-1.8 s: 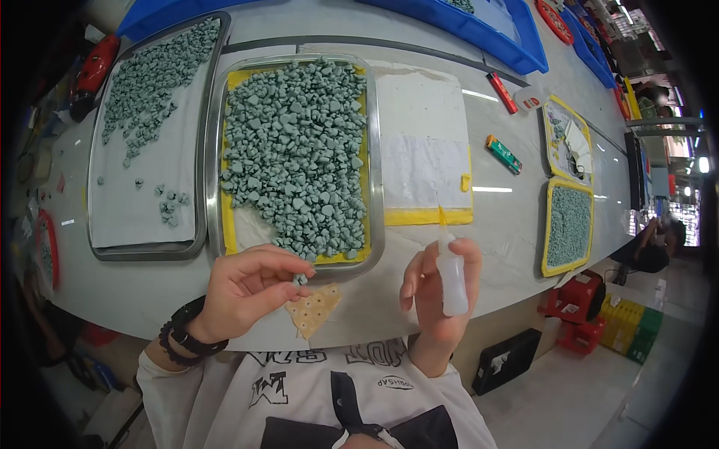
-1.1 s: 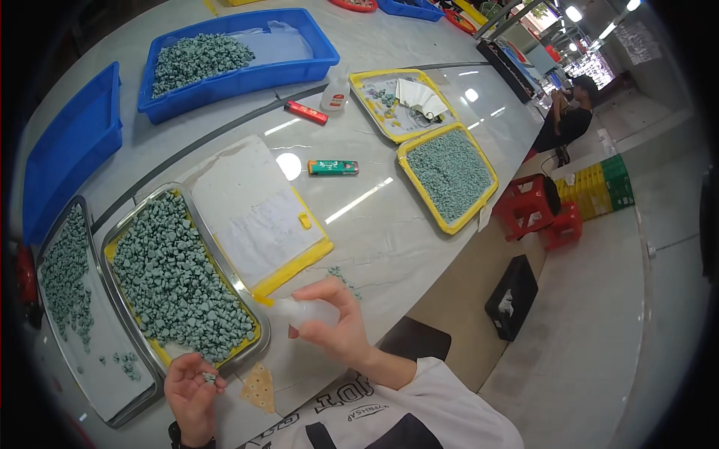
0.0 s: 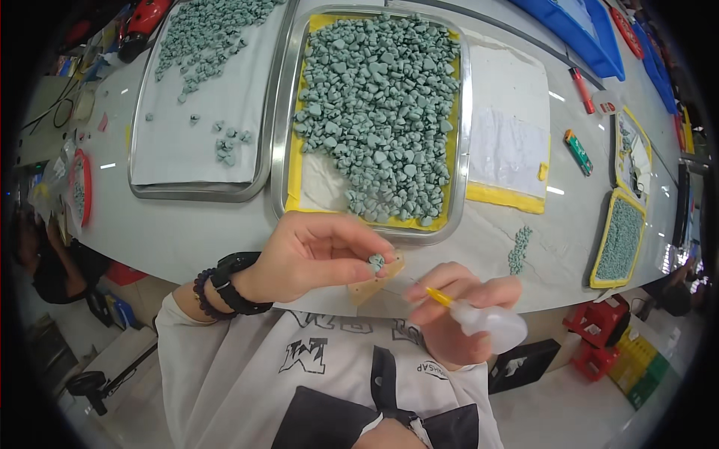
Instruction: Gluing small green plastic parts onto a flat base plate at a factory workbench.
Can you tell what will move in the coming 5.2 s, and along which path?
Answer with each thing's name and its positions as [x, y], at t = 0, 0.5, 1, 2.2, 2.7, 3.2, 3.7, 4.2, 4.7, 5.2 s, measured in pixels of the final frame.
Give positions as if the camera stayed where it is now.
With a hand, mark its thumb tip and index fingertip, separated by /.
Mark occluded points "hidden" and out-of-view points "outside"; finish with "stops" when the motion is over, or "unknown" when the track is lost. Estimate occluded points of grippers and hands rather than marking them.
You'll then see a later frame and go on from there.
translucent glue bottle with yellow nozzle: [488, 323] [449, 323] [447, 316] [452, 315] [446, 315] [447, 314] [449, 316] [445, 316] [449, 322] [447, 323]
green plastic cluster piece: [376, 263] [327, 251] [332, 245] [342, 252] [344, 254] [344, 253] [343, 253] [341, 254] [340, 259] [336, 261]
left hand: [357, 277]/[376, 250] [327, 258]/[324, 228] [329, 248]/[332, 222] [337, 264]/[337, 234] [342, 266]/[339, 234] unknown
right hand: [480, 352]/[481, 298] [428, 347]/[416, 277] [423, 332]/[427, 261] [429, 334]/[413, 265] [418, 330]/[410, 266] [422, 332]/[411, 268] [424, 330]/[414, 272] [422, 329]/[412, 273] [428, 339]/[414, 280] unknown

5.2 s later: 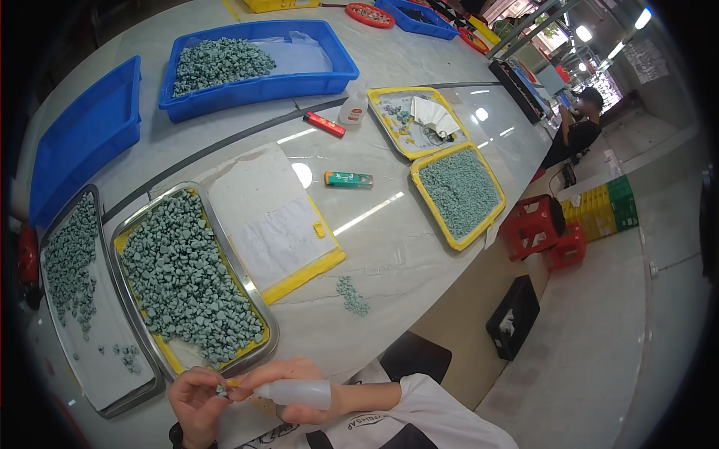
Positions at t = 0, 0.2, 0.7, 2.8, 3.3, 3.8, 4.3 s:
translucent glue bottle with yellow nozzle: [294, 391] [294, 392] [294, 397] [264, 406] [265, 407] [267, 404] [290, 341]

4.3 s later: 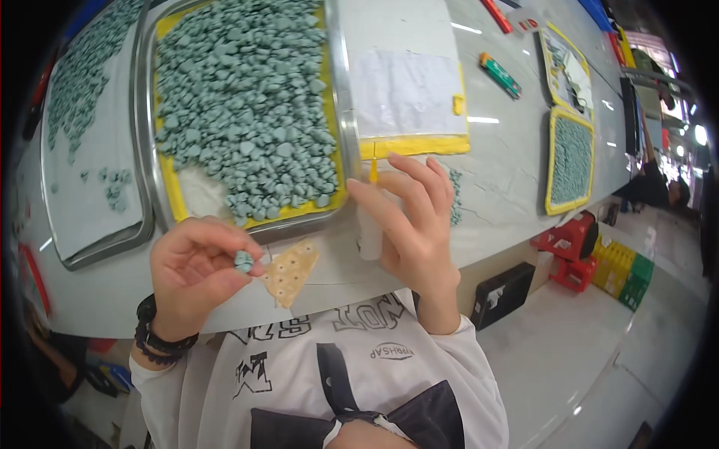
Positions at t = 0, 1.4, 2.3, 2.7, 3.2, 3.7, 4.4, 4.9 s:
translucent glue bottle with yellow nozzle: [370, 224] [417, 190] stops
green plastic cluster piece: [243, 262] [249, 254] [279, 268] [277, 266] [276, 261] [275, 260] [275, 263] [278, 291]
tiny green plastic part: hidden [461, 208] [311, 275] [289, 262] [288, 258] hidden hidden hidden
left hand: [242, 281]/[236, 242] [242, 269]/[242, 235] [267, 284]/[276, 247] [265, 282]/[276, 244] [267, 277]/[278, 241] [264, 270]/[276, 244] [258, 273]/[270, 252] [264, 298]/[275, 276]
right hand: [389, 208]/[371, 180] [476, 207]/[480, 200] [331, 281]/[329, 275] [302, 267]/[294, 258] [304, 257]/[298, 254] [302, 257]/[293, 256] [298, 264]/[292, 253] [300, 299]/[306, 288]

